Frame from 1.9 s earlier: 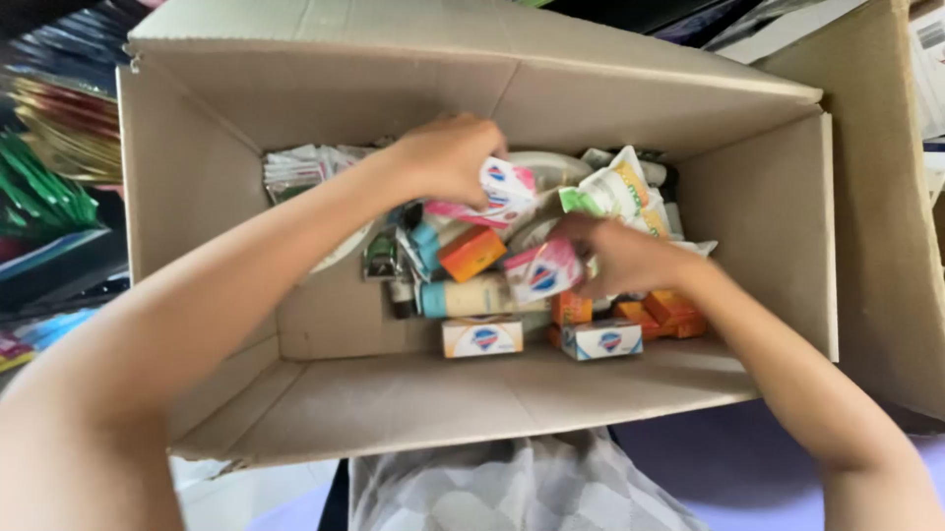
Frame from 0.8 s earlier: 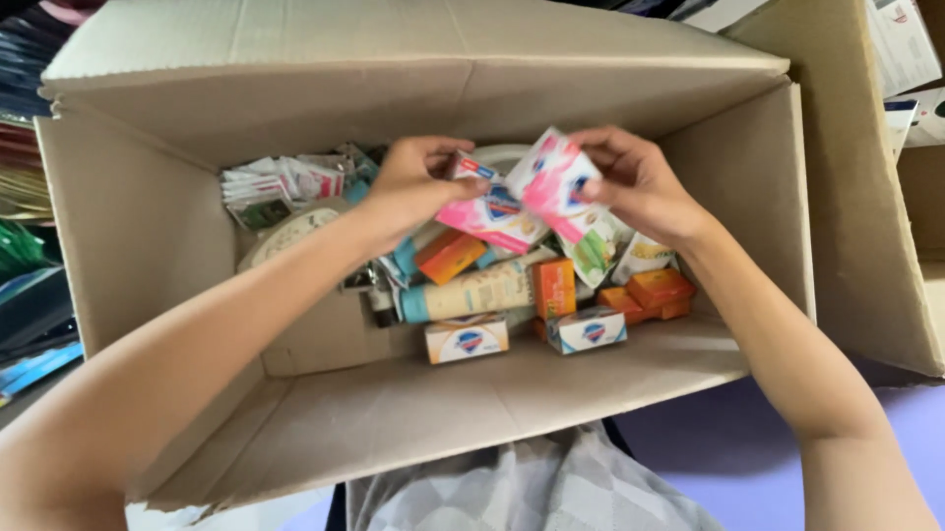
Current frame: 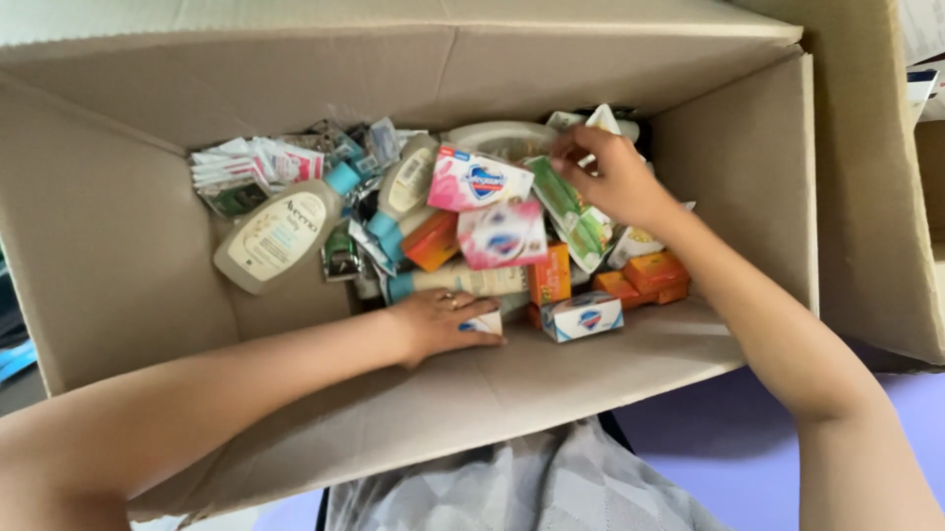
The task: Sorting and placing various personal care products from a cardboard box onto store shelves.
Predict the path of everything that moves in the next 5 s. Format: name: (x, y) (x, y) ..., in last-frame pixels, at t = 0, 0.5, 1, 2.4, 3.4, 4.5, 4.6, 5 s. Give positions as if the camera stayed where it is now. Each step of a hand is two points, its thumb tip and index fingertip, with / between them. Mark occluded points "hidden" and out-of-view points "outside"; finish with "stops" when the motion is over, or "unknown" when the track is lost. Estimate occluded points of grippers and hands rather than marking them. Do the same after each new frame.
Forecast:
white and orange Safeguard soap box: (478, 322) (472, 330) (431, 194) (497, 198) (502, 212) hidden hidden hidden
white and blue Safeguard soap box: (582, 316) (589, 320) (599, 168) (629, 152) (618, 223) hidden hidden hidden
left hand: (425, 353)/(502, 339) (432, 362)/(523, 294) (395, 247)/(475, 126) (487, 193)/(502, 151) (497, 145)/(538, 188) unknown
right hand: (560, 168)/(557, 152) (622, 341)/(576, 299) (614, 219)/(604, 149) (646, 144)/(668, 90) (635, 173)/(615, 122) outside outside outside

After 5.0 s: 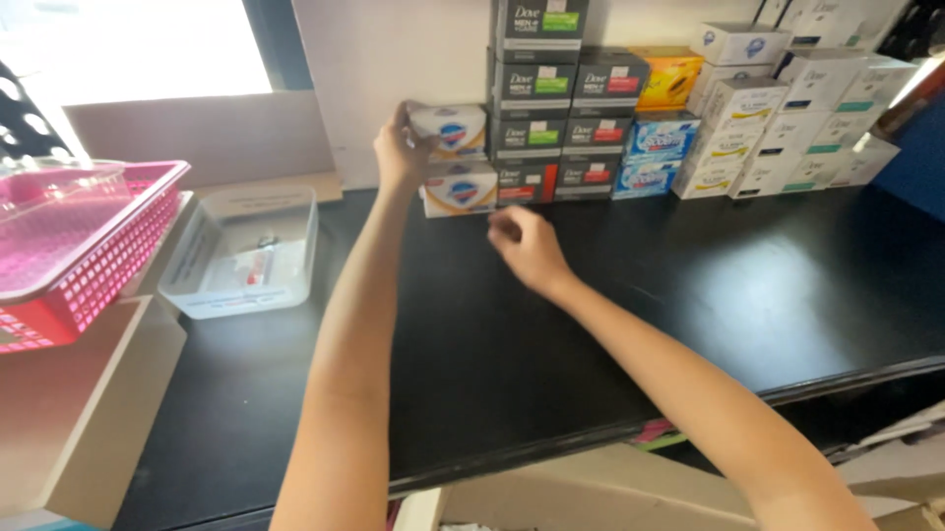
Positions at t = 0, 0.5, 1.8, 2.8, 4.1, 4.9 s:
white and orange Safeguard soap box: (449, 131) (450, 150) (426, 166) (437, 149) (441, 139) (451, 136)
white and orange Safeguard soap box: hidden hidden (426, 124) (438, 98) (438, 98) (449, 94)
left hand: (439, 140)/(412, 104) (431, 160)/(415, 145) (398, 139)/(381, 110) (403, 129)/(392, 117) (425, 152)/(408, 132) (426, 125)/(406, 101)
right hand: (490, 231)/(490, 218) (479, 218)/(484, 217) (432, 162)/(471, 115) (418, 168)/(458, 141) (441, 192)/(454, 172) (441, 193)/(468, 165)

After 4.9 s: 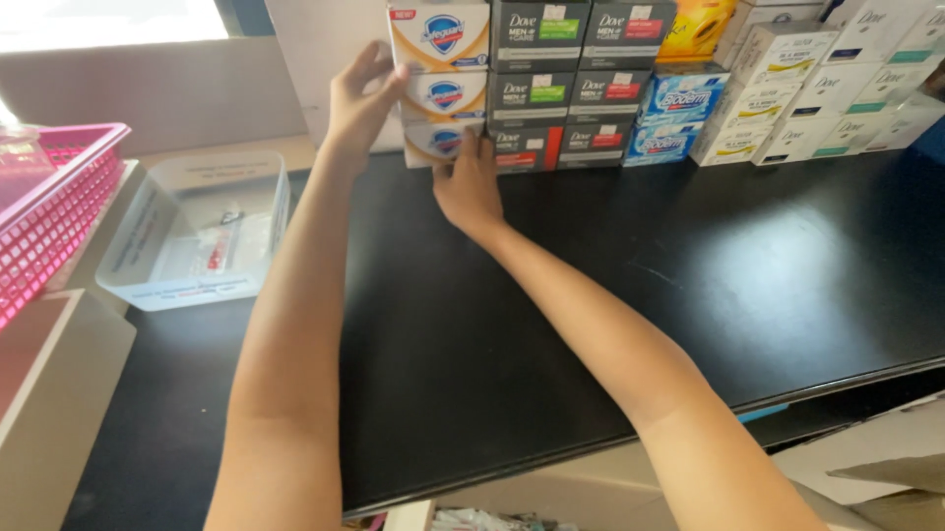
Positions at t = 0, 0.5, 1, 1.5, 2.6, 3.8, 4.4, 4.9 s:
left hand: (413, 78)/(387, 48) (407, 47)/(402, 22) (520, 4)/(507, 41) outside outside outside outside outside
right hand: (437, 164)/(468, 126) (442, 158)/(471, 111) (569, 307)/(564, 295) outside outside outside outside outside

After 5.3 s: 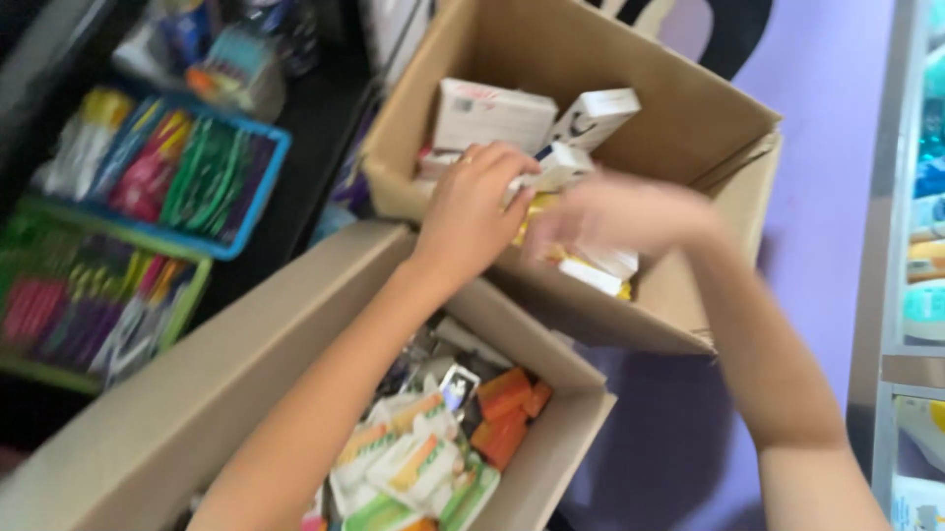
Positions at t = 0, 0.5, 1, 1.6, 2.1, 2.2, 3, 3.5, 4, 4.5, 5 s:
white Dove soap box: (558, 167) (584, 159) (613, 88) outside hidden hidden hidden hidden hidden hidden hidden
left hand: (530, 192)/(534, 174) (557, 169)/(556, 154) (624, 110)/(591, 38) outside unknown
right hand: (550, 248)/(542, 248) (625, 155)/(625, 140) (601, 132)/(622, 100) outside unknown

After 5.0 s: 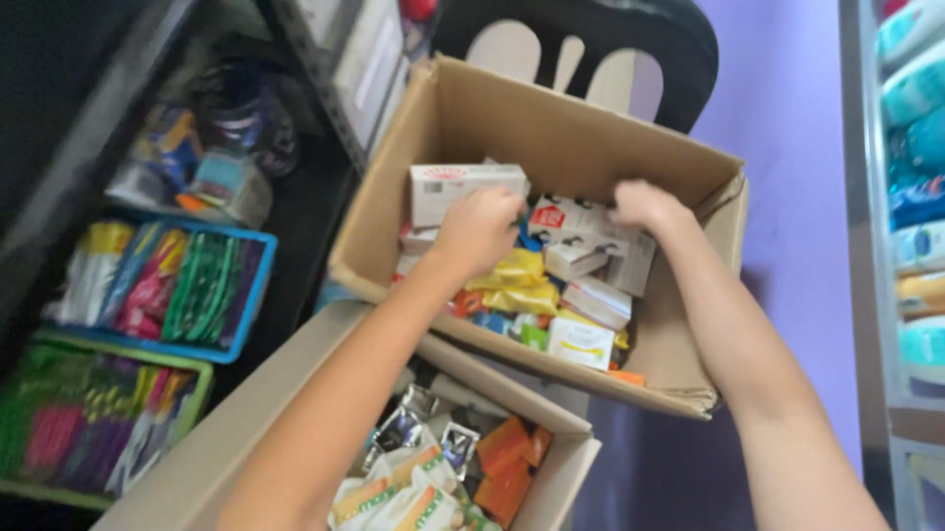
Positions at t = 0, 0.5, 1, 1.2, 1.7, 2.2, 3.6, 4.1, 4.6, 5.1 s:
Kojie San soap multipack with printed faces: (579, 224) (590, 185) (601, 195) (595, 194) (586, 201) (570, 190) (473, 472) (471, 441) stops
pair of white soap boxes with red stripes: (588, 283) (588, 283) (600, 281) (601, 266) (598, 264) (588, 236) (387, 450) (363, 427) stops
left hand: (508, 224)/(517, 213) (563, 267)/(590, 255) (584, 327)/(601, 284) (584, 319)/(586, 272) (589, 317)/(585, 274) (570, 279)/(556, 227) (385, 526)/(386, 422) (473, 262)/(466, 249) (583, 211)/(589, 202) (578, 240)/(592, 209)
right hand: (605, 219)/(617, 201) (597, 213)/(595, 193) (599, 190)/(604, 170) (609, 194)/(612, 180) (619, 207)/(616, 194) (620, 202)/(613, 191) (455, 472)/(433, 442) (601, 189)/(574, 182) (641, 243)/(627, 244) (635, 254)/(618, 247)

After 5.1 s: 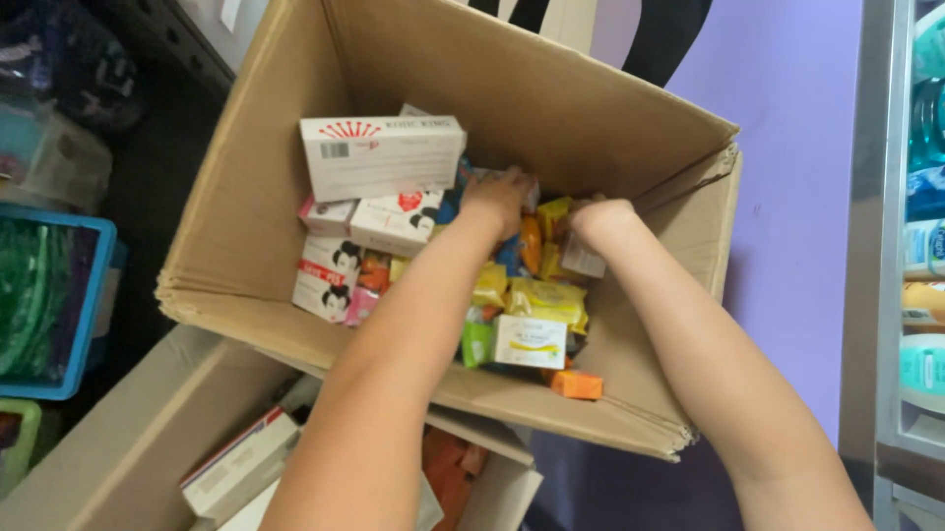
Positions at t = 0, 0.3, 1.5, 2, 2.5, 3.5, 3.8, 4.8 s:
white soap box with barcode: (583, 255) (578, 257) (573, 194) (481, 293) outside (394, 523) stops
pink and white Safeguard soap box: (509, 189) (505, 192) (511, 170) (310, 364) outside stops
white Kojic King box: (382, 156) (382, 156) (382, 156) (382, 156) (382, 156) (416, 157) (397, 141) (383, 170)
left hand: (515, 221)/(532, 182) (517, 238)/(532, 183) (500, 186)/(495, 165) (257, 298)/(278, 297) (278, 511)/(276, 480) (380, 186)/(402, 126) (395, 166)/(393, 104) (383, 159)/(394, 117)
right hand: (581, 234)/(563, 224) (572, 249)/(556, 235) (563, 177)/(573, 150) (504, 281)/(469, 232) outside (424, 186)/(430, 150) (451, 138)/(443, 117) (475, 123)/(435, 109)

